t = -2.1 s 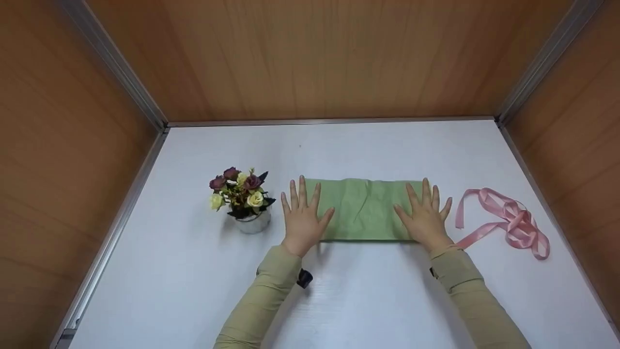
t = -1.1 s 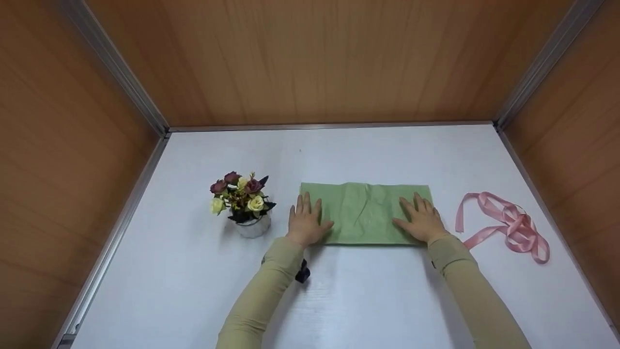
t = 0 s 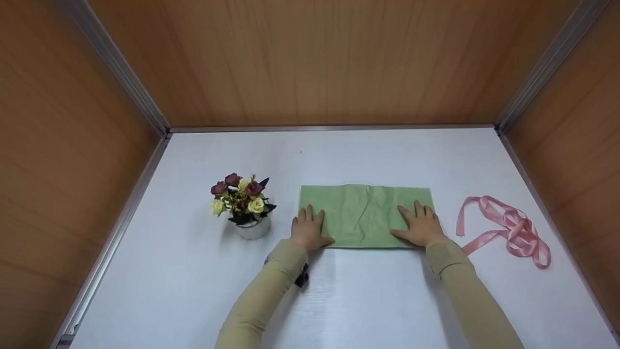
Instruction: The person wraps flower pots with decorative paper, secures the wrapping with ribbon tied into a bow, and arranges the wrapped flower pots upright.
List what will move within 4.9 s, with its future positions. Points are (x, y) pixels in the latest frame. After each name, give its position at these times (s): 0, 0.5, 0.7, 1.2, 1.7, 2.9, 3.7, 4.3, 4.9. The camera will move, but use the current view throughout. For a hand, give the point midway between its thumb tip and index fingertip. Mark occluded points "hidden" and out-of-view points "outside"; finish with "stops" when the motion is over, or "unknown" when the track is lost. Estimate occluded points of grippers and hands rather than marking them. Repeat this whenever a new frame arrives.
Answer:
green and tan wrapping paper: (366, 217) (366, 217) (366, 217) (368, 217) (373, 219) (368, 216) (369, 219) (380, 220) (399, 223)
left hand: (323, 226) (325, 229) (327, 232) (327, 232) (320, 221) (328, 222) (336, 226) (348, 230) (367, 237)

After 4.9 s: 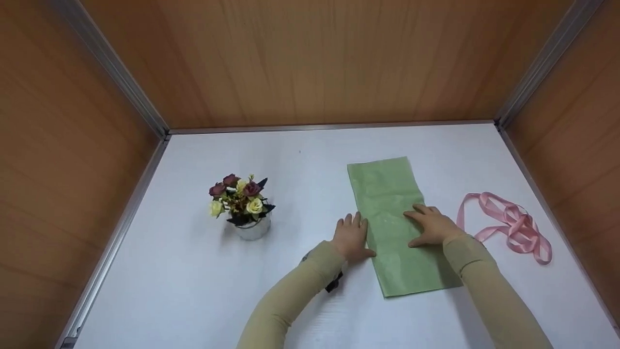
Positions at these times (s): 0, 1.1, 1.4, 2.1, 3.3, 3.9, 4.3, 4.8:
right hand: (401, 229) (409, 223) (424, 206) (425, 210) (427, 208) (426, 204) (421, 199) (406, 196)

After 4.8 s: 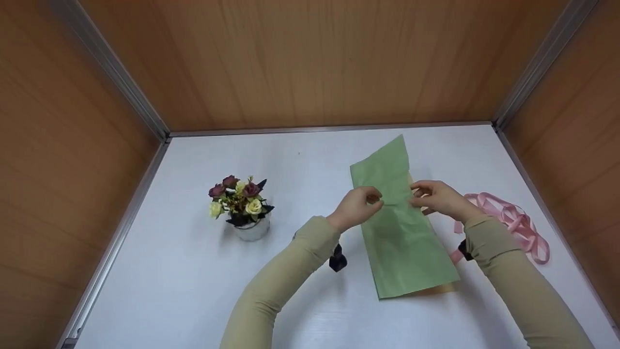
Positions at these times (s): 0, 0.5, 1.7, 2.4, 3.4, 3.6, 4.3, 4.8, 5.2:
green and tan wrapping paper: (396, 219) (392, 224) (391, 226) (365, 228) stops
left hand: (378, 201) (377, 194) (339, 198) (302, 206) (291, 222) (291, 222) (296, 213) (299, 215) (304, 210)
right hand: (404, 196) (376, 200) (404, 228) (405, 228) (410, 229) stops

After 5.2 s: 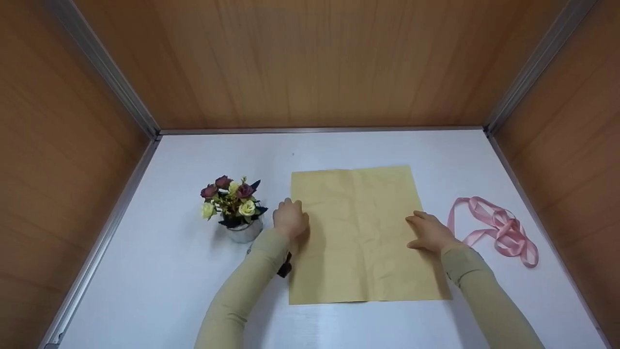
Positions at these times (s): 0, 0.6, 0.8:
left hand: (298, 212) (306, 189) (296, 178)

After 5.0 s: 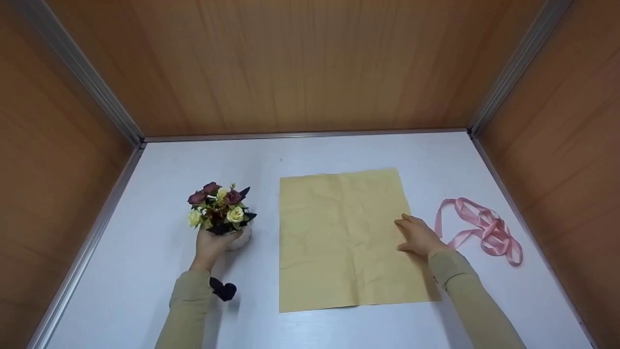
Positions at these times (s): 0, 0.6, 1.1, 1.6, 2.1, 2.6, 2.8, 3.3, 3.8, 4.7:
white pot of roses: (224, 215) (240, 202) (280, 197) (315, 197) (337, 201) (348, 202) stops
left hand: (227, 218) (247, 207) (283, 205) (316, 203) (337, 209) (348, 211) (348, 210) (349, 210) (329, 216) (328, 226)

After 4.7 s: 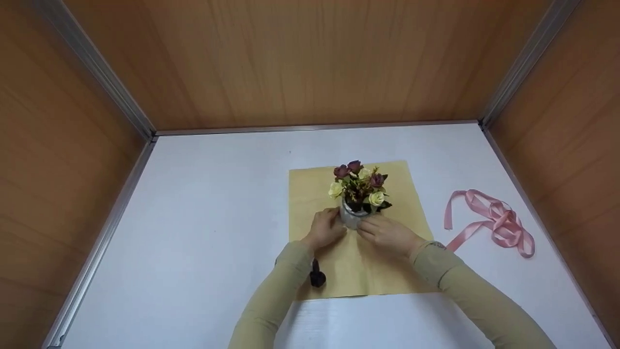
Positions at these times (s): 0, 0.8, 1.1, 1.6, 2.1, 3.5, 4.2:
white pot of roses: (359, 195) (360, 194) (360, 194) (360, 195) (370, 188) (403, 200) (408, 202)
left hand: (338, 218) (340, 218) (340, 219) (341, 218) (345, 207) (376, 202) (381, 202)
right hand: (363, 229) (340, 216) (338, 216) (341, 211) (347, 201) (391, 204) (396, 204)

